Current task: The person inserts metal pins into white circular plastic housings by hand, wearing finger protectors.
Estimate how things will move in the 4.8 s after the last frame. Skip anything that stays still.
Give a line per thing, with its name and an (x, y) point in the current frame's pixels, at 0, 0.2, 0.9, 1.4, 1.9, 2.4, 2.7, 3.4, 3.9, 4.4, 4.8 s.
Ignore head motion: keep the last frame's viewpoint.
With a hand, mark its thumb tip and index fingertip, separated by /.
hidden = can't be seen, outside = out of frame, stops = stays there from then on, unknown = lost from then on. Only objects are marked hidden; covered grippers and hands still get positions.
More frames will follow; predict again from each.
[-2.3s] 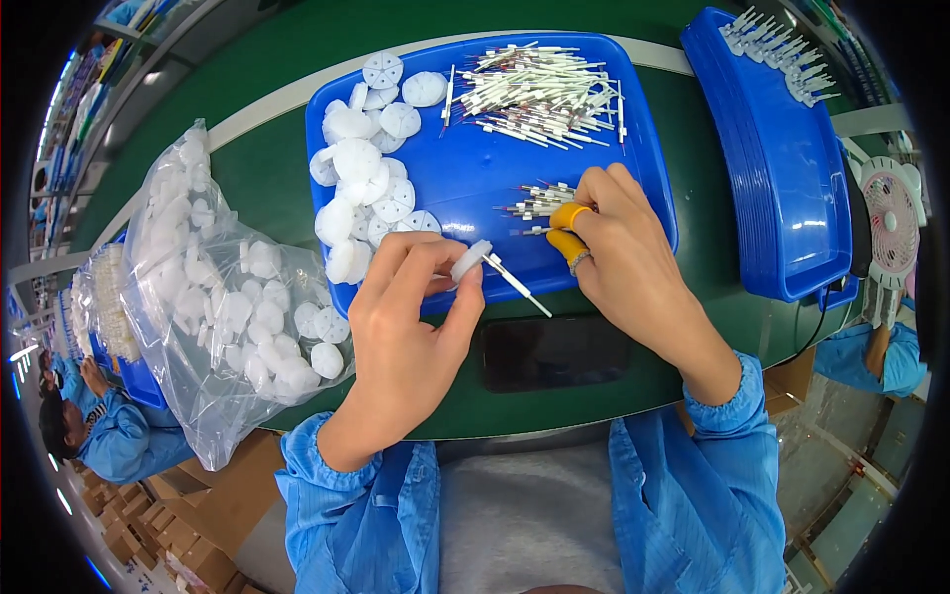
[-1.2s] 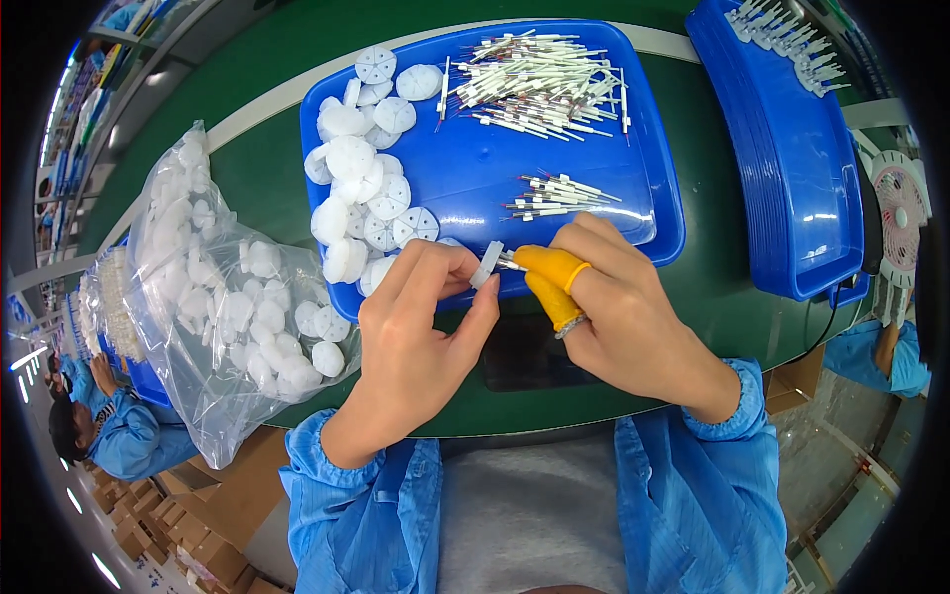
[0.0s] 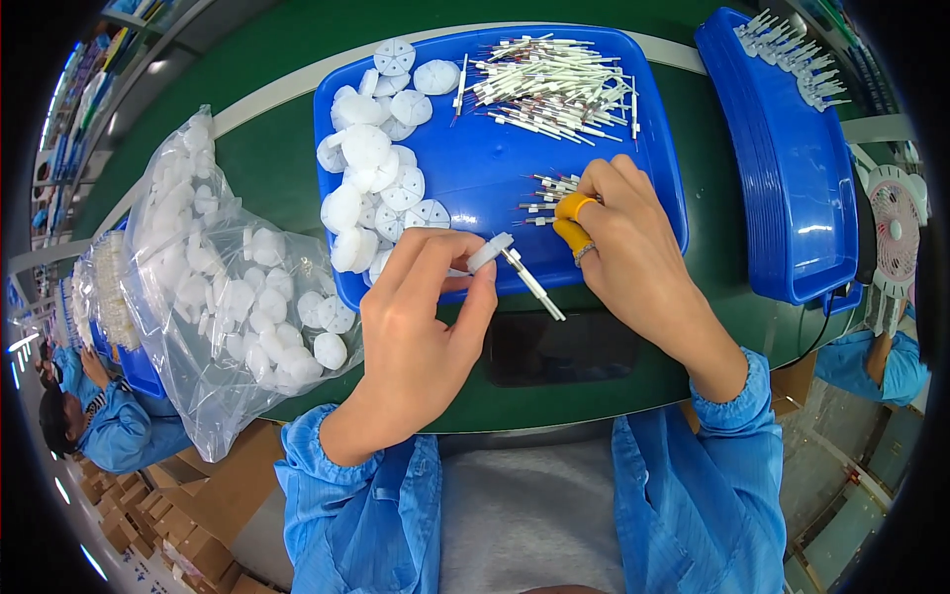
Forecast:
white-sleeved metal pin: (549, 221) (536, 258) (529, 261) (518, 267) (518, 273) (520, 277) (522, 279) hidden hidden hidden hidden
white-sleeved metal pin: hidden hidden hidden hidden hidden hidden (545, 208) (525, 260) (511, 275) (521, 266) (532, 287)
right hand: (590, 242)/(576, 220) (584, 287)/(559, 257) (579, 290)/(544, 255) (577, 306)/(540, 269) (558, 313)/(541, 281) (552, 299)/(538, 271) (585, 234)/(570, 210) (581, 290)/(544, 259) (554, 320)/(544, 294) (568, 248)/(560, 224) (581, 262)/(564, 234)

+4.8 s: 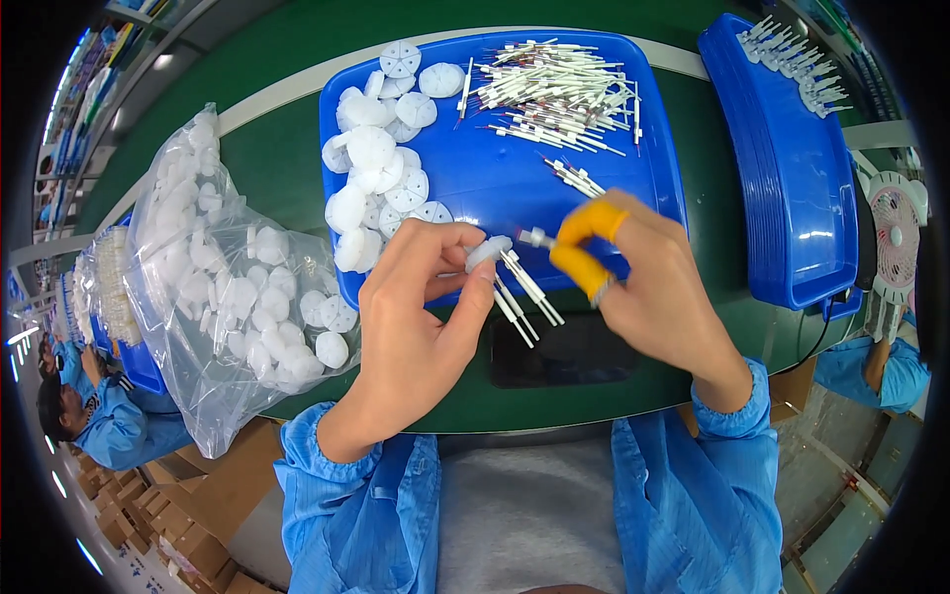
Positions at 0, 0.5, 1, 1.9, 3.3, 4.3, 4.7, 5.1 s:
white circular plastic housing: (487, 252) (493, 259) (498, 262) (504, 263) (514, 276) (531, 288) (526, 287) (522, 280)
white-sleeved metal pin: (543, 241) (522, 267) (516, 274) hidden hidden hidden hidden hidden
left hand: (487, 269)/(477, 253) (483, 274)/(484, 257) (490, 281)/(484, 266) (502, 295)/(482, 227) (517, 306)/(501, 240) (525, 320)/(525, 244) (526, 318)/(522, 242) (519, 316)/(512, 233)
right hand: (585, 265)/(568, 238) (582, 320)/(564, 295) (558, 318)/(542, 292) (571, 302)/(552, 266) (594, 312)/(550, 271) (590, 338)/(576, 319) (604, 314)/(538, 277) (600, 339)/(541, 303)

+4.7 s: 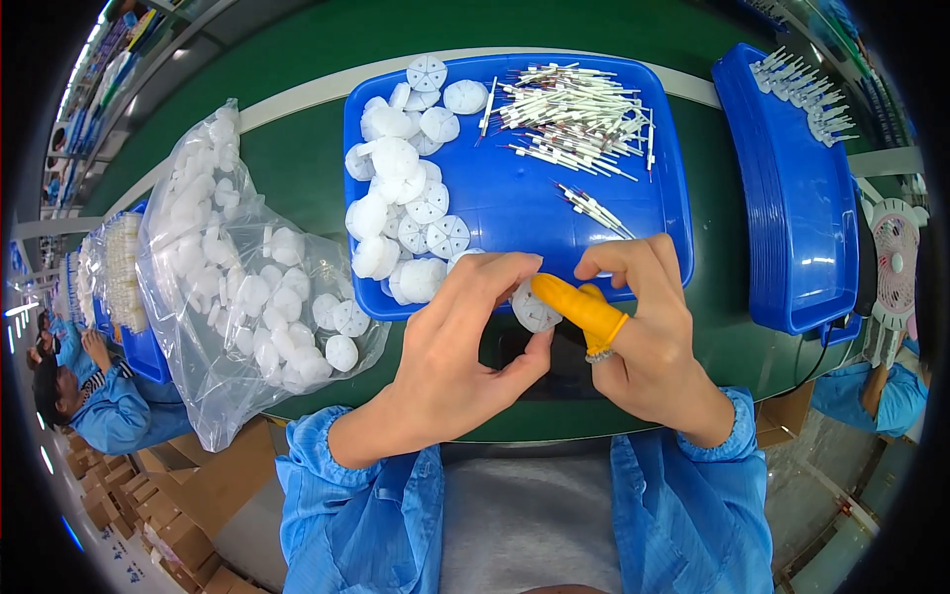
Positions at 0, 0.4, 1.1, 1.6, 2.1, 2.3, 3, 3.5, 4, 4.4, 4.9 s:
white circular plastic housing: (537, 303) (534, 296) (532, 293) (555, 308) (777, 170) (797, 125) hidden hidden hidden hidden hidden
white circular plastic housing: (465, 261) hidden hidden hidden (461, 273) (463, 270) (479, 269) (509, 275) (510, 277) (508, 279) (513, 289)
white-sleeved metal pin: hidden hidden hidden hidden hidden hidden (588, 205) (536, 303) (543, 283) (536, 289) (530, 299)
left hand: (536, 332)/(537, 260) (529, 330)/(528, 251) (527, 330)/(522, 248) (546, 340)/(534, 251) (460, 281)/(459, 254) (463, 280)/(458, 255) (485, 266)/(471, 255) (510, 284)/(504, 258) (512, 292)/(504, 273) (507, 292)/(497, 280) (504, 304)/(504, 288)
right hand: (610, 332)/(550, 293) (605, 355)/(551, 319) (600, 359)/(561, 326) (585, 333)/(587, 291) (803, 173)/(798, 153) (820, 124)/(819, 110) (608, 236)/(610, 210) (576, 336)/(558, 307) (581, 324)/(556, 279) (574, 334)/(553, 291) (562, 347)/(565, 324)

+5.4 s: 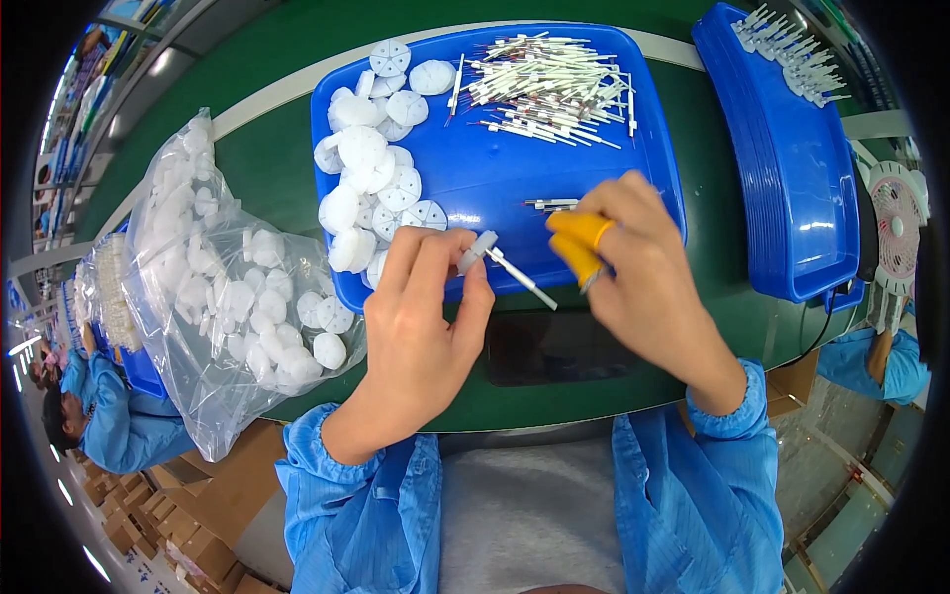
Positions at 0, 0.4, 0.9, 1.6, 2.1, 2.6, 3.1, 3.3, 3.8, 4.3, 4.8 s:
white circular plastic housing: (477, 251) (485, 258) (489, 259) (499, 275) (470, 245) (487, 259) (489, 257) (494, 262) (481, 253) (464, 242) (481, 253)
white-sleeved metal pin: (521, 278) (532, 289) (529, 269) (521, 274) (514, 277) (527, 300) hidden hidden hidden (502, 290) hidden
white-sleeved metal pin: (558, 209) (536, 253) (525, 259) (514, 279) (519, 277) (535, 297) hidden hidden hidden (510, 276) hidden
white-sleeved metal pin: (560, 202) (560, 202) (560, 202) (560, 202) (549, 205) (515, 267) (514, 265) (513, 271) (513, 270) (514, 269) hidden
white-sleeved metal pin: hidden hidden hidden hidden hidden hidden hidden hidden hidden (518, 122) (510, 267)
left hand: (474, 270)/(473, 248) (481, 268)/(482, 248) (492, 273)/(483, 255) (493, 294)/(492, 271) (466, 260)/(461, 238) (486, 270)/(484, 247) (485, 276)/(476, 260) (488, 278)/(484, 262) (475, 273)/(472, 252) (464, 251)/(456, 235) (480, 261)/(474, 243)
right hand: (578, 266)/(564, 237) (584, 279)/(564, 251) (575, 288)/(543, 255) (552, 326)/(544, 299) (587, 225)/(571, 201) (573, 306)/(540, 272) (560, 304)/(531, 264) (554, 314)/(533, 282) (538, 282)/(512, 251) (541, 150)/(539, 136) (572, 302)/(542, 273)

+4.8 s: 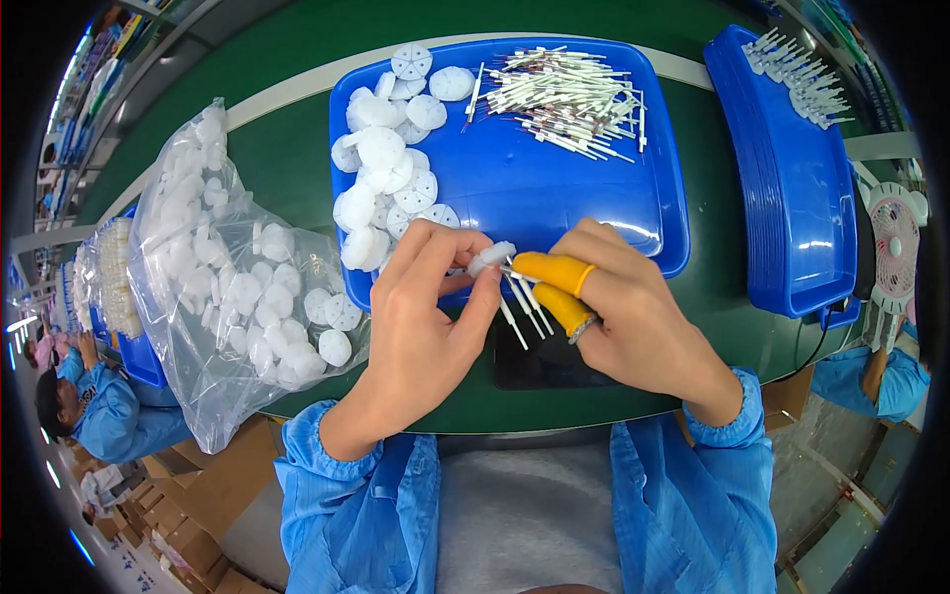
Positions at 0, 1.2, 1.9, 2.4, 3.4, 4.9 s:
left hand: (490, 266)/(485, 248) (488, 270)/(475, 257) (491, 282)/(487, 265) (486, 279)/(485, 256) (489, 274)/(485, 253) (507, 294)/(485, 226)
right hand: (577, 310)/(549, 279) (576, 314)/(555, 277) (553, 322)/(540, 295) (547, 290)/(534, 261) (573, 313)/(548, 285) (567, 308)/(544, 265)

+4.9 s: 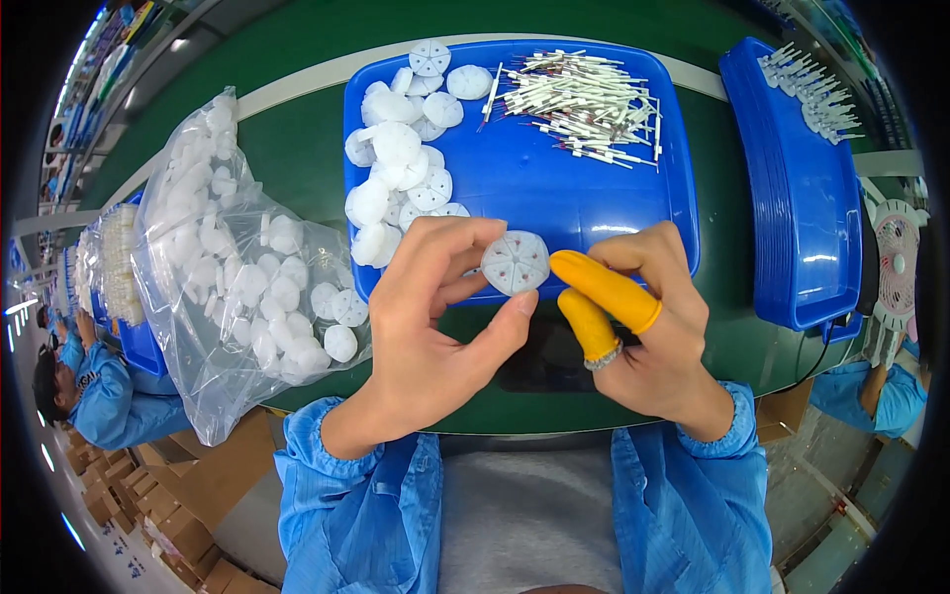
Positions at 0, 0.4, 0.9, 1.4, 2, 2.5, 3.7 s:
white circular plastic housing: (517, 263) (515, 265) (516, 270) (525, 280) (541, 292) (538, 289) (536, 283)
left hand: (518, 296)/(499, 227) (523, 298)/(505, 230) (526, 307)/(507, 232) (529, 314)/(519, 242) (535, 327)/(535, 252) (535, 323)/(532, 247) (530, 320)/(526, 237)
right hand: (578, 312)/(558, 268) (589, 325)/(555, 277) (596, 334)/(569, 288) (597, 325)/(561, 281) (596, 334)/(575, 298) (602, 336)/(572, 293) (590, 349)/(570, 325)

